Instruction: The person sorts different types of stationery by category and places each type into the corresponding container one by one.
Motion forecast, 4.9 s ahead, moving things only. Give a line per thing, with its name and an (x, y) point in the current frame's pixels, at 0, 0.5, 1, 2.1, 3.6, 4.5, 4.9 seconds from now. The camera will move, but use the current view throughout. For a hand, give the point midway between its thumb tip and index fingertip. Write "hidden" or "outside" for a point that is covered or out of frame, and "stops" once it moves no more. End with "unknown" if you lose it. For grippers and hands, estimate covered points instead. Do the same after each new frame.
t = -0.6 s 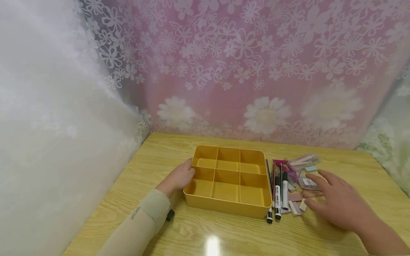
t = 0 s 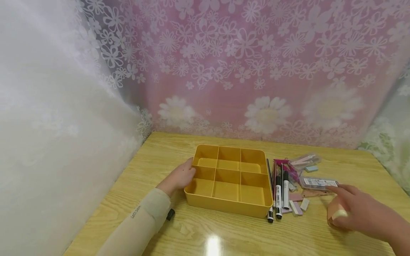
pink and yellow sticky note pad: (337, 211) (337, 212) (330, 206) (269, 169) (206, 154) (202, 161) (202, 162)
right hand: (330, 203) (332, 206) (325, 203) (268, 169) (206, 153) (204, 163) (204, 165)

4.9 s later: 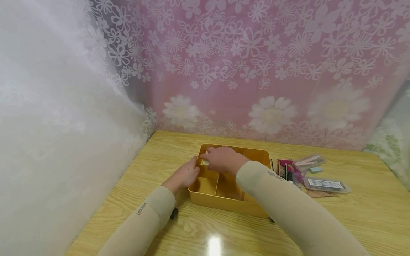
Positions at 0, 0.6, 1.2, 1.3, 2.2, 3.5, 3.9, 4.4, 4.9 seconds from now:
clear case with pink compass: (308, 163) (308, 163) (308, 163) (308, 163) (308, 163) (304, 159) (307, 154) (280, 141) (244, 142)
right hand: (208, 164) (221, 153) (263, 144) (274, 144) (309, 156) (311, 147) (307, 138) (281, 123) (244, 125)

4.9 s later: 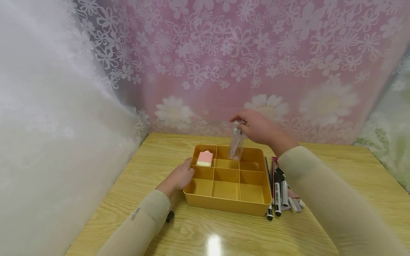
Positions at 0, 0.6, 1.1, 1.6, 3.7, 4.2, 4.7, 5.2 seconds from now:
clear case with pink compass: (237, 142) (224, 152) (228, 152) (229, 156) stops
clear compass case with white label: (314, 178) (314, 178) (314, 178) hidden (317, 181) (315, 174) (314, 167) (306, 154)
right hand: (237, 124) (224, 139) (229, 140) (241, 136) (332, 182) unknown

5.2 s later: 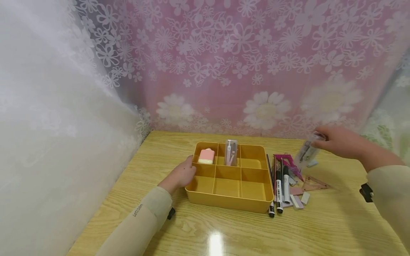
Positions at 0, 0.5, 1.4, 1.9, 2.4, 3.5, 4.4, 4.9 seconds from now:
clear compass case with white label: (308, 151) (275, 136) (235, 148) (233, 152) stops
right hand: (313, 140) (280, 121) (235, 136) (234, 137) (248, 134) (296, 145) (314, 165) (312, 165)

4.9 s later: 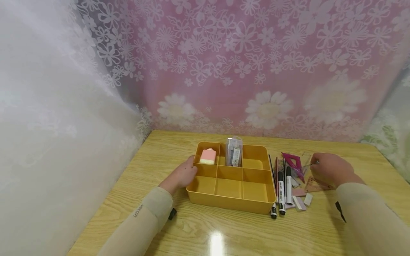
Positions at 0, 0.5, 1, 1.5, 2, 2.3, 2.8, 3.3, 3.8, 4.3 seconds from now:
light blue eraser: (315, 162) (315, 159) (283, 156) (254, 163) (217, 179) (212, 183) (210, 189) stops
right hand: (315, 166) (314, 162) (283, 159) (255, 166) (221, 182) (214, 186) (225, 181) (260, 173) (292, 181) (297, 195)

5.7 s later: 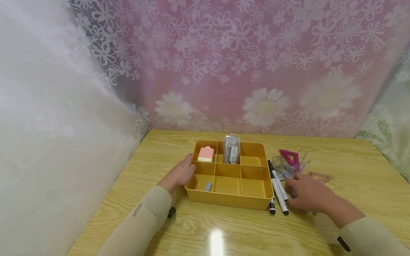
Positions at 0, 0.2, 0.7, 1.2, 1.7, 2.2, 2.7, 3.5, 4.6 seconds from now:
small lilac eraser: hidden hidden (297, 195) (294, 183) (262, 171) (227, 176) (206, 186) (203, 188) (203, 188)
right hand: (292, 197) (294, 200) (300, 193) (301, 184) (268, 174) (234, 177) (215, 179) (256, 170) (296, 178)

